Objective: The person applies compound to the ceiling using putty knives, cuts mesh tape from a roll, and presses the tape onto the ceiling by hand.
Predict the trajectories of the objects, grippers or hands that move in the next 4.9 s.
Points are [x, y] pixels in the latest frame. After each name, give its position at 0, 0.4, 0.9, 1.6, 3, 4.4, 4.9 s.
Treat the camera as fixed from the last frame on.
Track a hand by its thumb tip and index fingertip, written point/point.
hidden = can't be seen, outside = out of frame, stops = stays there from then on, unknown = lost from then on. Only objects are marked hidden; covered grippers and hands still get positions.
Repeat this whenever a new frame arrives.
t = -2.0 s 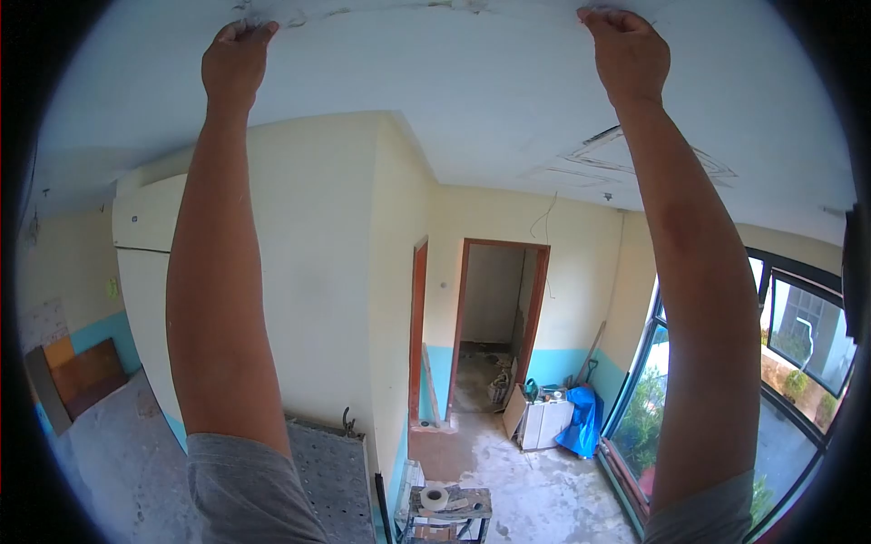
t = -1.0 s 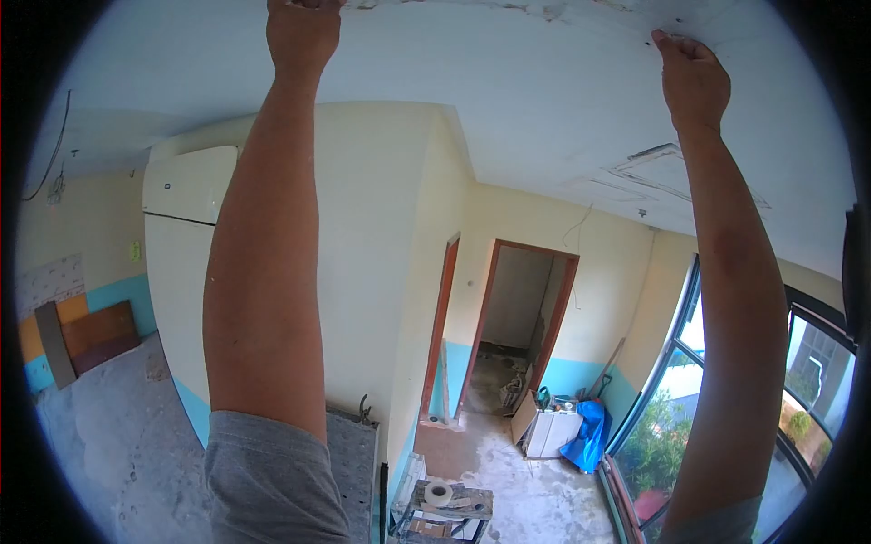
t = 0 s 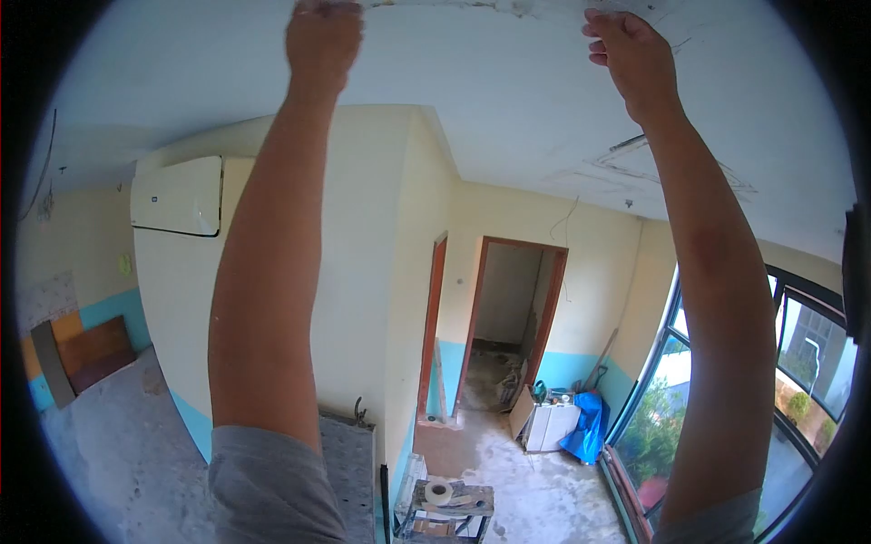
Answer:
left hand: [346, 9]/[338, 5] [463, 16]/outside [364, 11]/outside [400, 21]/[403, 1] [419, 255]/[418, 247] [446, 493]/[443, 482] outside
right hand: [594, 14]/[600, 28] [579, 17]/[596, 21] [545, 34]/[557, 15] [531, 29]/[552, 1] [682, 135]/[684, 123] unknown

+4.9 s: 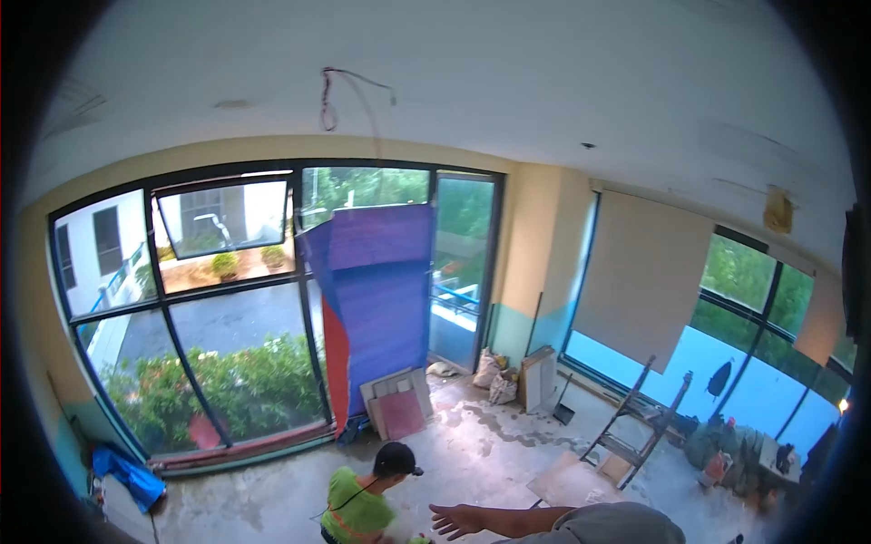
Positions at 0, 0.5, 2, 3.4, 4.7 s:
roll of white mesh tape: hidden [518, 486] [731, 79] outside [485, 488]
left hand: [389, 536]/[388, 532] [508, 490]/[508, 485] [740, 128]/[775, 79] [659, 2]/outside [483, 482]/[479, 477]
right hand: [433, 510]/[434, 523] [519, 474]/[514, 482] unknown

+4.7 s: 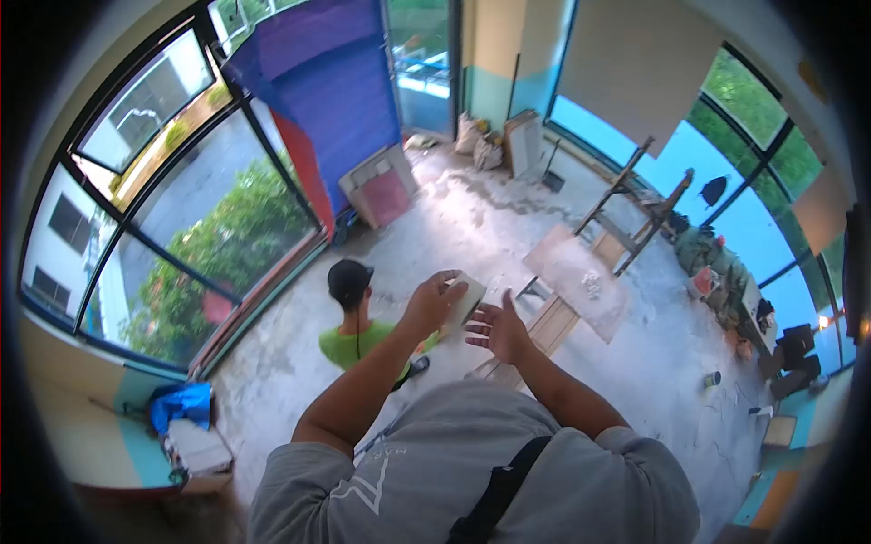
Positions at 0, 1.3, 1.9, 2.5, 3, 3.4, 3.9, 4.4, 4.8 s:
roll of white mesh tape: [465, 296] [396, 387] [350, 436] [331, 428] [340, 423] [335, 418] [330, 435] [329, 453] [319, 459]
putty knife with wooden handle: hidden [331, 527] [331, 527] [306, 517] [295, 461] [296, 465] [288, 492] outside outside
left hand: [464, 285]/[460, 276] [363, 420]/[353, 429] [350, 534]/[340, 538] [323, 523]/[320, 528] [323, 474]/[308, 461] [327, 479]/[314, 466] [323, 491]/[313, 488] [331, 539]/[324, 543] [311, 503]/[308, 502]
right hand: [501, 294]/[473, 307] [382, 376]/[372, 366] [343, 434]/[333, 422] [331, 428]/[315, 412] [339, 426]/[311, 409] [340, 421]/[310, 400] [328, 433]/[299, 410] [326, 452]/[303, 429] [320, 458]/[294, 436]

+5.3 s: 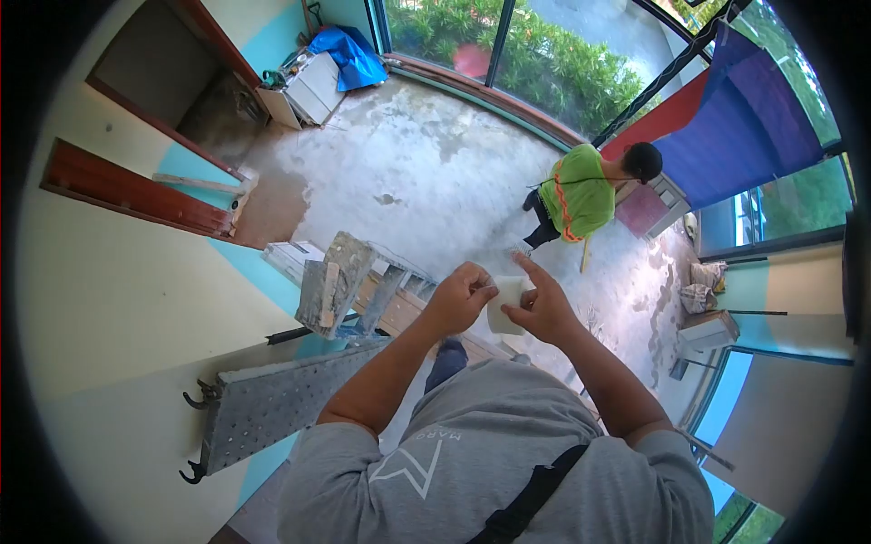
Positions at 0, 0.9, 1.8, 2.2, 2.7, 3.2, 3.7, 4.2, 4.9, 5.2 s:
roll of white mesh tape: [506, 305] [305, 293] hidden hidden hidden hidden hidden hidden hidden hidden
left hand: [493, 290]/[488, 282] [326, 292]/[315, 274] [738, 421]/[748, 410] unknown
right hand: [510, 311]/[517, 256] [549, 301]/[551, 293] [755, 467]/[770, 454] unknown

